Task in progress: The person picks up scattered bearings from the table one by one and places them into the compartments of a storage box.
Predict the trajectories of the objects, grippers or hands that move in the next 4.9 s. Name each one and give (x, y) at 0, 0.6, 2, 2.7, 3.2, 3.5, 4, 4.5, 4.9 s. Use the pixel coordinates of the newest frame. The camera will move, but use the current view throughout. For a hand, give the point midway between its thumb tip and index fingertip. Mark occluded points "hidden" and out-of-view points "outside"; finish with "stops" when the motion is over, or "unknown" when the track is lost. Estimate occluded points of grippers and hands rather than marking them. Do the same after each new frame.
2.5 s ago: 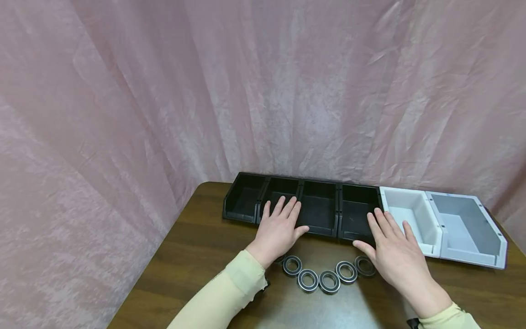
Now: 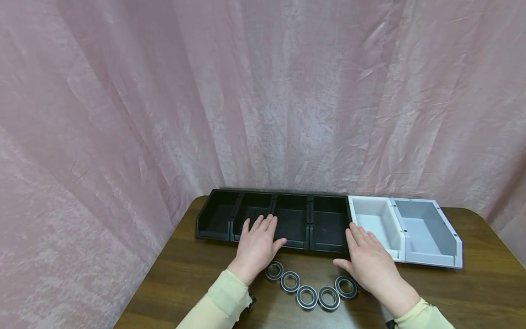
left hand: (278, 228) (273, 229) (294, 232) (306, 235) (304, 236) stops
right hand: (337, 246) (330, 246) (332, 247) (331, 249) (332, 249) (332, 249) (338, 249) (344, 264) (349, 274)

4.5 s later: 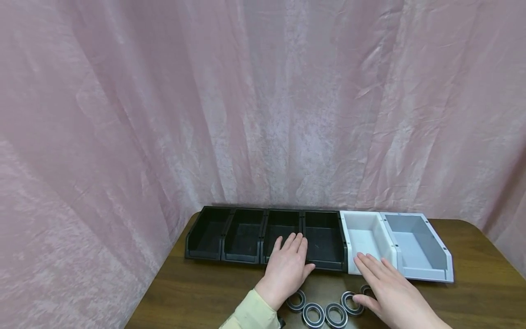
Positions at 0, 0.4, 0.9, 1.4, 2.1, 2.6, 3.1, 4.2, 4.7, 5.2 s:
right hand: (350, 277) (355, 288) (361, 298) (364, 301) (359, 300) (358, 299) (360, 301) (363, 299) stops

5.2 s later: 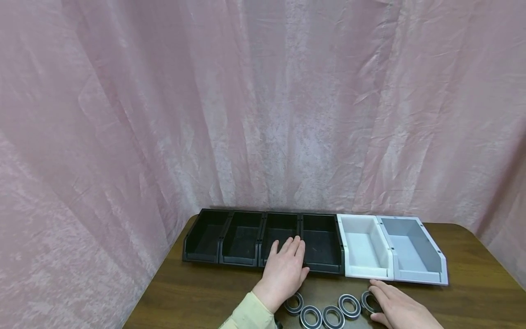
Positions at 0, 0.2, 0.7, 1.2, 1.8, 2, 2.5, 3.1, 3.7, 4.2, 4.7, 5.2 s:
steel ball bearing with black seal: (372, 301) (374, 301) (381, 294) (387, 284) (394, 276) (398, 272) (404, 261) (410, 251) (411, 246) (410, 247) (407, 247) (405, 247)
right hand: (363, 304) (367, 303) (374, 293) (383, 284) (388, 276) (391, 272) (396, 260) (406, 251) (408, 250) (408, 249) (405, 246) (402, 248)

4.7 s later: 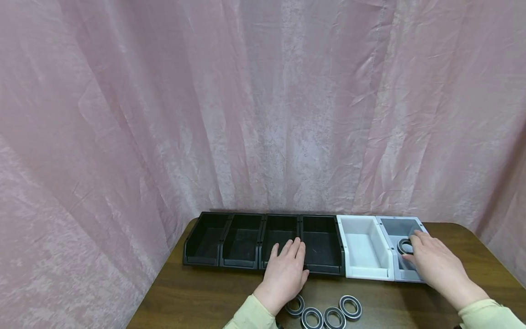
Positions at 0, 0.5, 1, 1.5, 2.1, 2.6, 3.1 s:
steel ball bearing with black seal: (407, 247) (405, 247) (405, 249) (403, 251) (403, 254) stops
right hand: (405, 246) (402, 247) (402, 248) (401, 250) (401, 254) stops

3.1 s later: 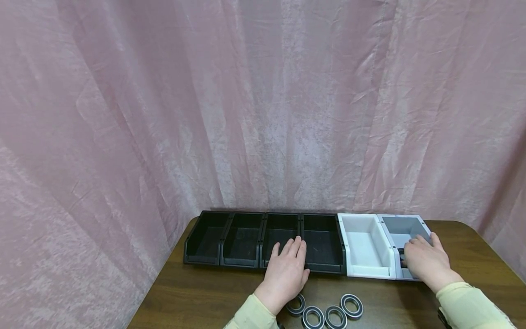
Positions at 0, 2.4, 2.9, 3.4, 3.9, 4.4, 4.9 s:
right hand: (404, 257) (388, 259) (383, 266) (379, 273) (372, 285) (368, 290) (355, 304)

